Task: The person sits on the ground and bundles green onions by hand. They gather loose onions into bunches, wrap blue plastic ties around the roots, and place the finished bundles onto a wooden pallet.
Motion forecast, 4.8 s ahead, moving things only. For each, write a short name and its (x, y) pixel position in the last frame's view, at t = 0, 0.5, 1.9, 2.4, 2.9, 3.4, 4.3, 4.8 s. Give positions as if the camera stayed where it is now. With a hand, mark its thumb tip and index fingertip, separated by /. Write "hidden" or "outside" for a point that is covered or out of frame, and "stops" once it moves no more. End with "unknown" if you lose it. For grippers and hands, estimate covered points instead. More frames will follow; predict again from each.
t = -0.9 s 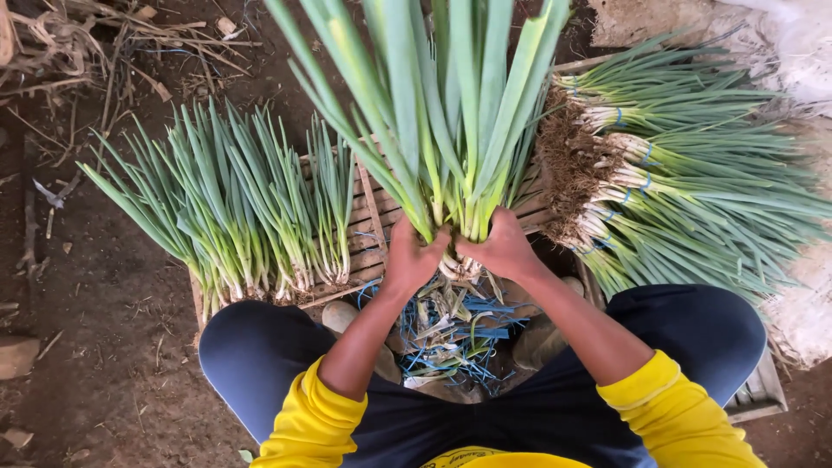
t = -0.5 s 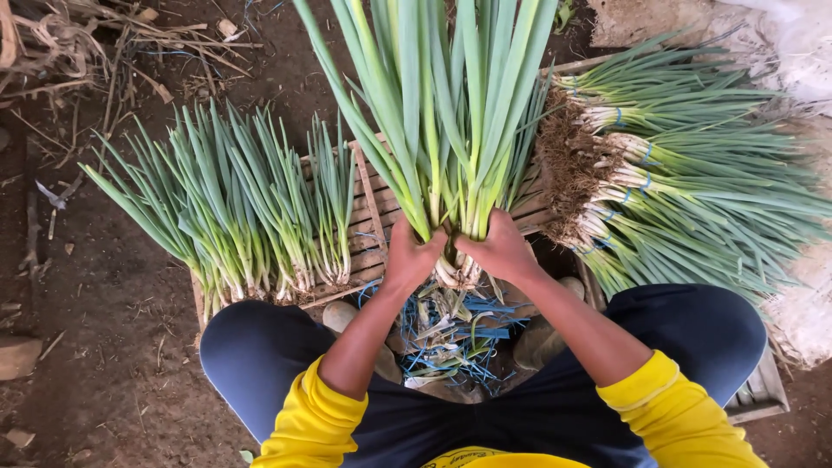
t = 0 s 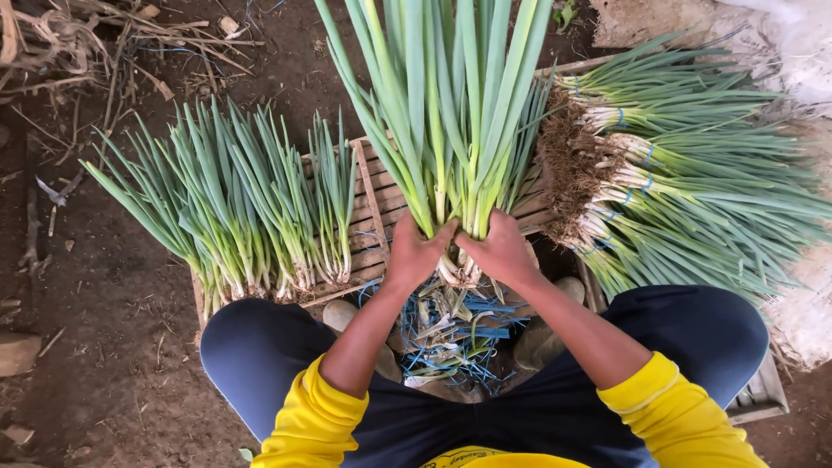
bunch of green onions: (406, 140) (400, 137) (273, 170) (308, 158) (262, 181) (246, 236) (253, 178) (260, 186)
bunch of green onions: (485, 140) (489, 138) (506, 136) (512, 140) (569, 142) (575, 160) (593, 142) (587, 143)
left hand: (451, 226)/(441, 198) (437, 226)/(421, 194) (415, 239)/(412, 215) (432, 243)/(423, 222) (438, 248)/(421, 230) (423, 247)/(424, 250) (434, 220)/(394, 203) (428, 218)/(419, 208)
right hand: (459, 225)/(476, 240) (461, 228)/(474, 237) (455, 220)/(488, 217) (430, 227)/(455, 227) (450, 237)/(458, 233) (462, 233)/(464, 235) (467, 224)/(475, 229) (457, 214)/(471, 211)

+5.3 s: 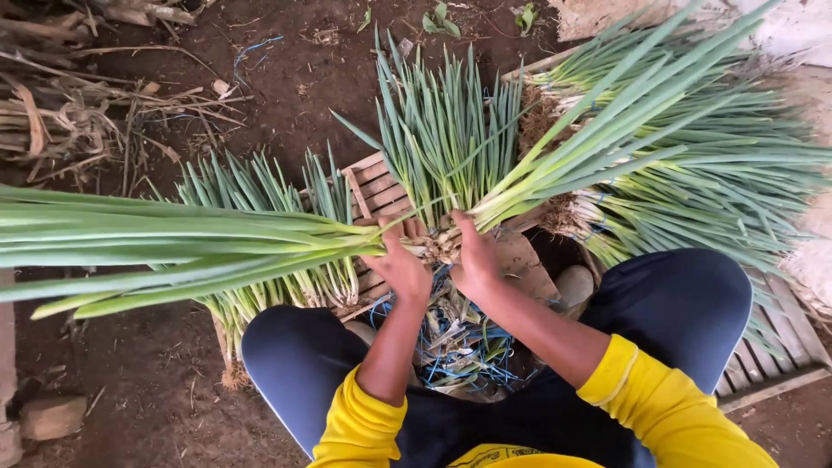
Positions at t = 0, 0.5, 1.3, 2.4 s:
bunch of green onions: (247, 244) (285, 218) (271, 134) (269, 137)
bunch of green onions: (566, 156) (567, 161) (531, 111) (471, 151)
left hand: (377, 224)/(373, 223) (386, 209)/(381, 222) (346, 195)/(340, 194) (331, 181)/(336, 176)
right hand: (451, 205)/(446, 222) (468, 204)/(462, 211) (482, 192)/(489, 201) (475, 218)/(496, 219)

